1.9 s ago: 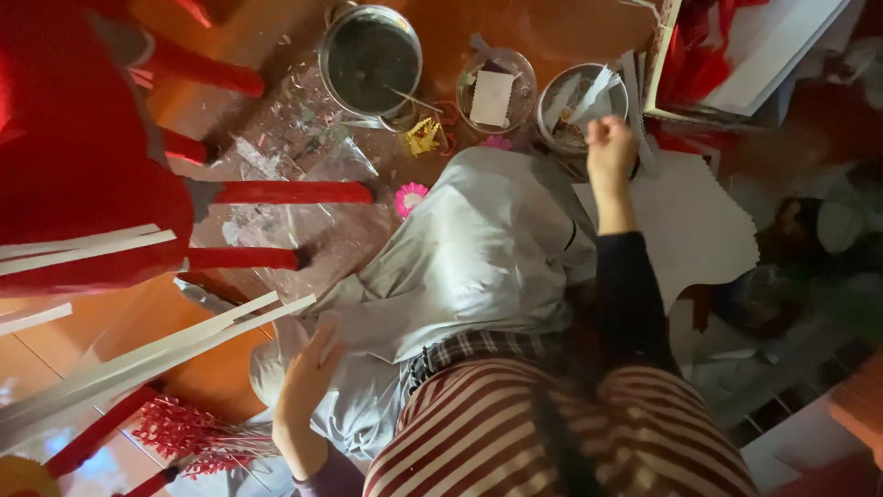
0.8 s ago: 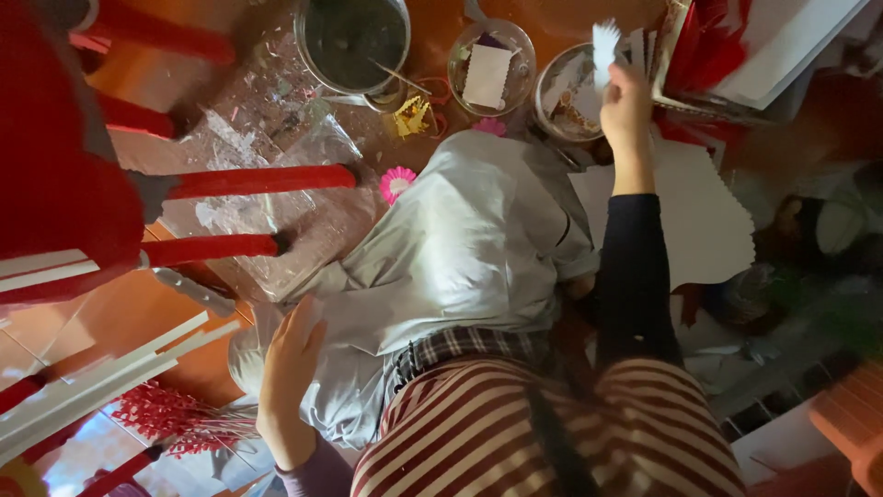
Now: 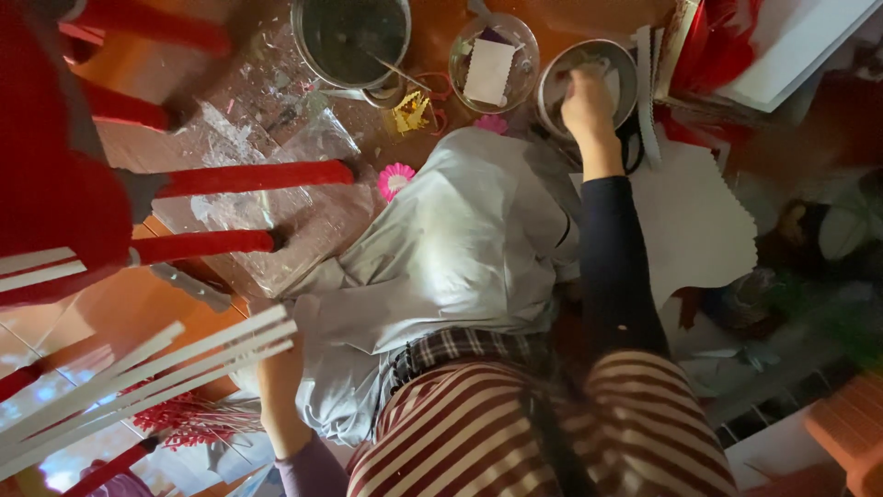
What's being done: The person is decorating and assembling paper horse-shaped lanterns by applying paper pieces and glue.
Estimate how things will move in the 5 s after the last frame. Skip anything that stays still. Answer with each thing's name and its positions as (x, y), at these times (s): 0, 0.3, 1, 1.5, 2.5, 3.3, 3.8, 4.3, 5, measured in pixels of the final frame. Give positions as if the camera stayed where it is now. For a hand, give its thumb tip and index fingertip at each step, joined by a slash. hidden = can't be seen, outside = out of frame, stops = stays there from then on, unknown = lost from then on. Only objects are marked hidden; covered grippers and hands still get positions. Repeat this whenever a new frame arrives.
bunch of white serrated paper cutouts: (604, 83) (600, 95) (604, 86) (604, 86) (606, 89) (601, 78) (627, 74) (592, 99) (587, 85)
red paper square with white back: (488, 70) (488, 70) (488, 70) (483, 47) (492, 63) stops
left hand: (298, 333)/(291, 332) (281, 321)/(282, 328) stops
right hand: (574, 86)/(569, 75) (624, 73)/(625, 75) (568, 75)/(568, 74) (492, 58)/(490, 55) (615, 89)/(611, 74) (613, 89)/(610, 59) (629, 83)/(635, 53) (601, 91)/(621, 52) (613, 94)/(615, 72)

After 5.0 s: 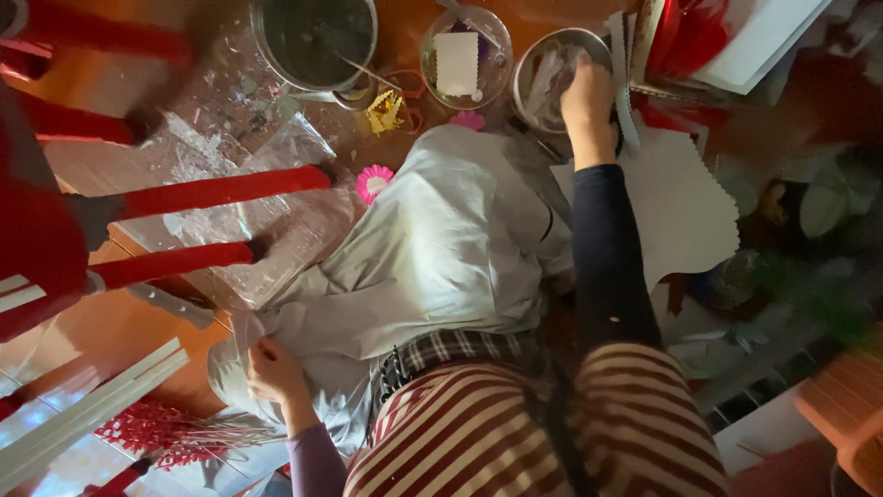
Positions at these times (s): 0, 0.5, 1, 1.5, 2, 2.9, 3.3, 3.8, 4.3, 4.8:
round metal tin: (563, 80) (563, 80) (563, 80) (563, 80) (563, 80) (563, 80) (565, 79) (519, 59) (320, 293) (303, 409)
bunch of white serrated paper cutouts: (555, 76) (594, 70) (589, 74) (571, 72) (579, 59) (589, 80) (591, 79) (568, 42) (334, 254) (310, 361)
left hand: (261, 336)/(264, 342) (262, 337)/(263, 341) (263, 336)/(265, 340) (266, 337)/(268, 340) (266, 337)/(268, 341) (266, 340)/(267, 343) (267, 339)/(269, 343) (313, 330)/(315, 332) (311, 339)/(304, 326) (295, 418)/(277, 414)
right hand: (581, 83)/(581, 61) (598, 71)/(605, 71) (593, 68)/(594, 75) (586, 76)/(581, 65) (592, 75)/(589, 74) (600, 72)/(608, 48) (588, 92)/(629, 61) (573, 70)/(577, 28) (352, 249)/(335, 232) (326, 362)/(292, 348)

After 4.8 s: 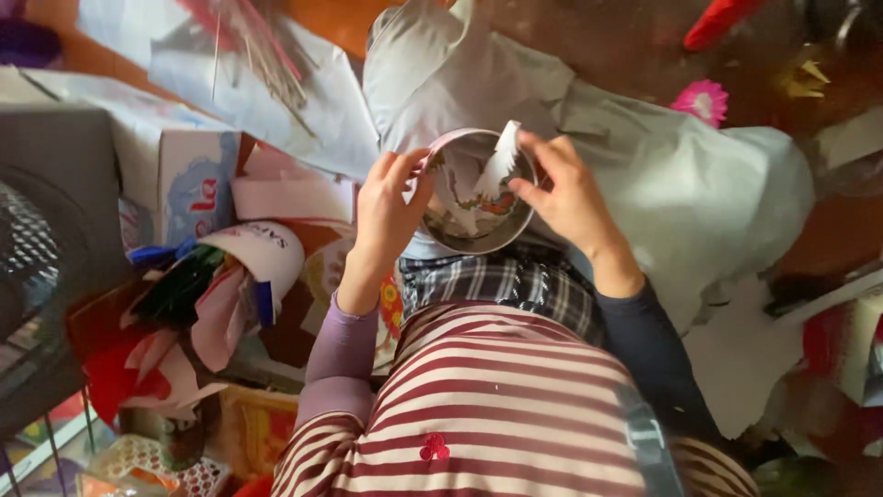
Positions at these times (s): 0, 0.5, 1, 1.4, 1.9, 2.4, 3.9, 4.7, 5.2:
bunch of white serrated paper cutouts: (498, 163) (495, 161) (474, 177) (471, 194) (475, 191) (515, 151) (517, 160) (413, 135) (406, 132)
left hand: (429, 175)/(427, 151) (438, 190)/(457, 157) (441, 209)/(448, 202) (440, 213)/(443, 211) (447, 217)/(445, 216) (448, 216)/(451, 208) (504, 204)/(496, 150) (412, 170)/(417, 166) (402, 162)/(408, 160)
right hand: (513, 186)/(517, 139) (519, 160)/(523, 156) (498, 186)/(486, 176) (499, 176)/(493, 159) (505, 201)/(504, 193) (523, 179)/(522, 168) (524, 180)/(560, 125) (509, 201)/(493, 183) (546, 184)/(529, 165)

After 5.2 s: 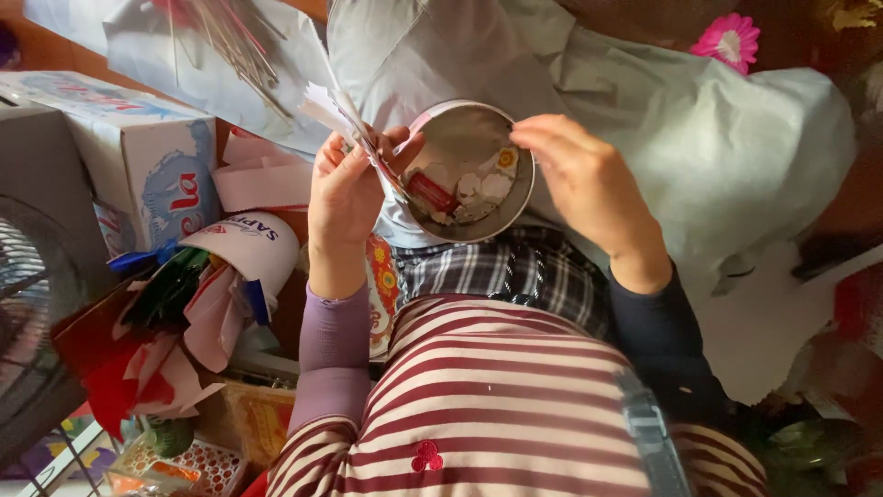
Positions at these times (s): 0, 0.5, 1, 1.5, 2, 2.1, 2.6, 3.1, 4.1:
round metal tin: (464, 170) (463, 168) (458, 168) (454, 160) (498, 124) (512, 113) (874, 227) (877, 229) outside
bunch of white serrated paper cutouts: (348, 117) (358, 120) (404, 147) (433, 138) outside stops
left hand: (362, 148)/(368, 145) (372, 143)/(379, 118) (409, 163)/(413, 135) (456, 152)/(471, 125) (510, 115)/(525, 85) (503, 92)/(512, 72) (552, 189)/(566, 179) (536, 188)/(547, 174) (476, 113)/(477, 105)
right hand: (532, 159)/(509, 139) (541, 144)/(535, 127) (520, 146)/(525, 121) (515, 152)/(520, 143) (561, 144)/(573, 126) (589, 144)/(596, 125) (870, 282)/(873, 279) (851, 275)/(875, 290) (842, 200)/(860, 197)

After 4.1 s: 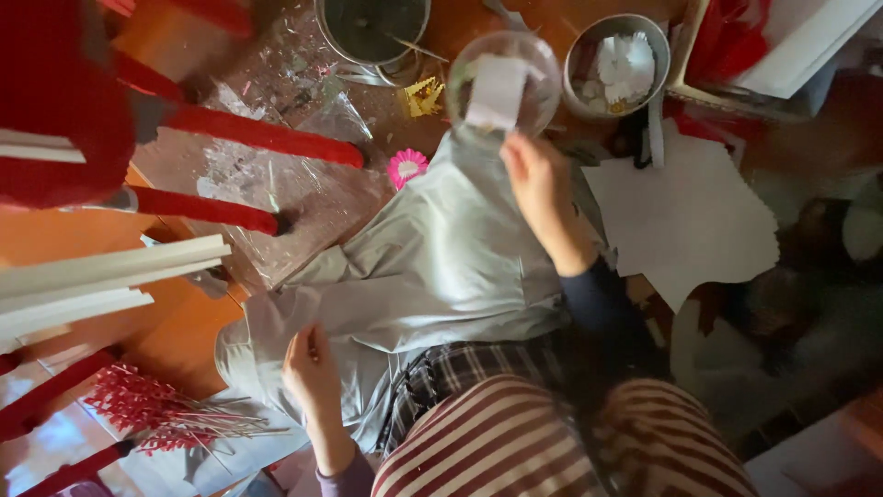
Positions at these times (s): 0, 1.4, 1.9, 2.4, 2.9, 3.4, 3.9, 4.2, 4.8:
clear round plastic container: (504, 87) (340, 287) (341, 283) (355, 274) (343, 283) (346, 293) (345, 288) (345, 291) (342, 281)
red paper square with white back: (497, 91) (497, 91) (497, 91) (497, 91) (327, 294) (337, 253) (341, 274) (344, 256) (354, 300)
purple paper square: hidden (340, 255) (340, 255) (340, 255) (340, 255) (340, 255) (348, 281) (352, 265) (344, 286)
bunch of grey paper scraps: (508, 17) (511, 40) outside outside outside stops
left hand: (318, 329)/(316, 324) (335, 323)/(329, 298) (335, 320)/(325, 296) (356, 316)/(338, 286) (361, 319)/(344, 302) (353, 328)/(340, 308) (349, 323)/(344, 307) (342, 325)/(343, 305) (352, 318)/(333, 297)
right hand: (506, 150)/(509, 140) (501, 72)/(518, 42) outside outside (366, 307)/(334, 299) (360, 258)/(340, 236) (356, 290)/(342, 285) (352, 272)/(342, 267) (372, 309)/(356, 303)

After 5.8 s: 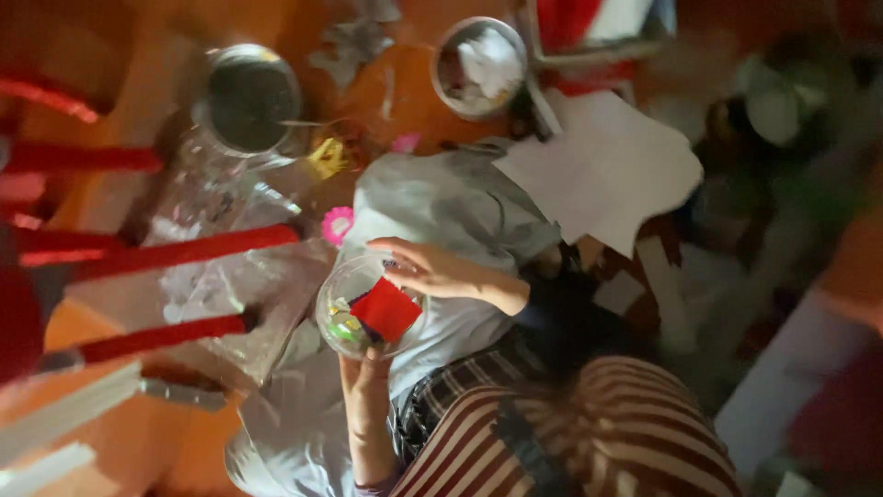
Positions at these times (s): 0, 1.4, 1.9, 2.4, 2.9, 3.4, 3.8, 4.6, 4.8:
clear round plastic container: (371, 305) (528, 265) (536, 272) (530, 245) (361, 101) (379, 74) (380, 67) stops
left hand: (371, 348)/(356, 314) (488, 305)/(495, 287) (488, 315)/(497, 289) (483, 322)/(486, 270) (380, 332)/(378, 317) (399, 329)/(398, 311) (349, 325)/(341, 309) (359, 377)/(363, 374) (351, 373)/(367, 377)
right hand: (386, 281)/(370, 241) (540, 181)/(537, 170) (528, 168)/(527, 162) (532, 215)/(514, 210) (391, 106)/(393, 108) (394, 117)/(400, 99) (345, 303)/(322, 288) (347, 338)/(330, 326) (342, 260)/(326, 248)

